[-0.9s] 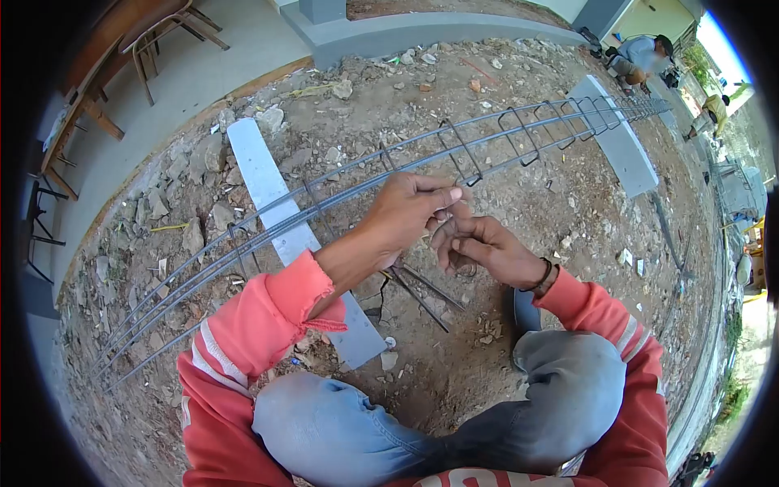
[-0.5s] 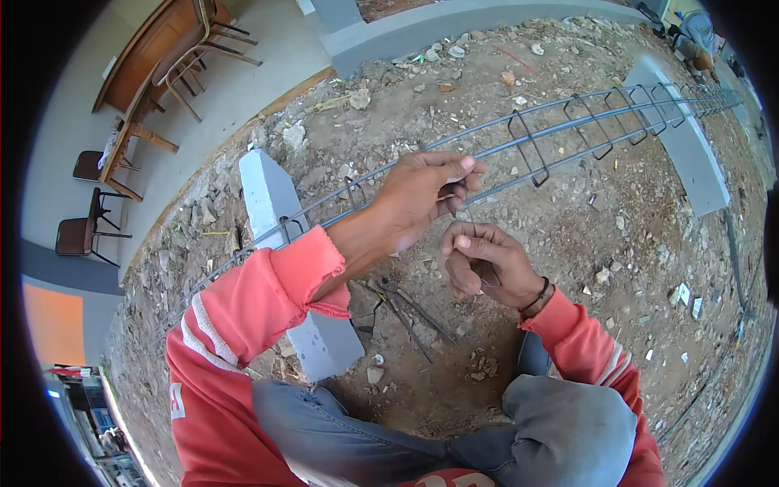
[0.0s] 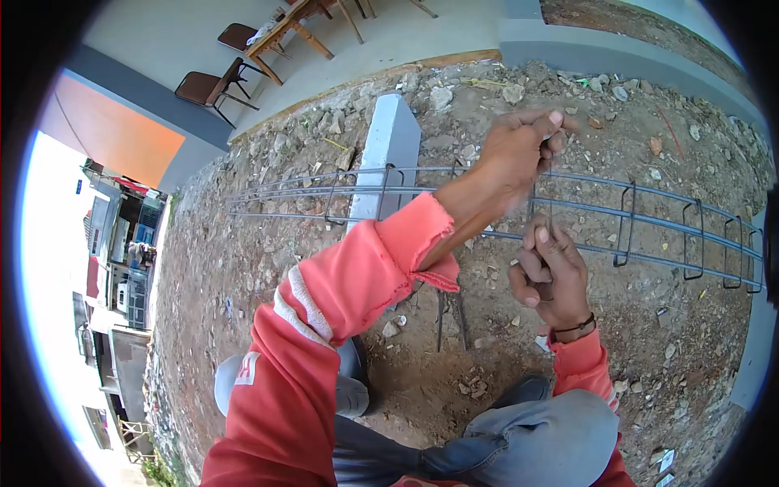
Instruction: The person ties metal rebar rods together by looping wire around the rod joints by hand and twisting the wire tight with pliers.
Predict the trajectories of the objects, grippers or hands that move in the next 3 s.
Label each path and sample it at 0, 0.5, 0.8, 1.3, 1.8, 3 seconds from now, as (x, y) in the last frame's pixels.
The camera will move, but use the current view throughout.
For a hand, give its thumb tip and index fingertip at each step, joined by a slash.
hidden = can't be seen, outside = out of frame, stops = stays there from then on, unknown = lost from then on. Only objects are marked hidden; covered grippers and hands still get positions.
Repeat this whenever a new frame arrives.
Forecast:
thin metal tie wire: (540, 195) (655, 207) hidden hidden hidden (609, 276)
left hand: (561, 115)/(574, 130) (639, 139)/(648, 165) (663, 166)/(657, 184) unknown
right hand: (555, 222)/(540, 242) (677, 226)/(655, 221) (622, 115)/(621, 128) unknown

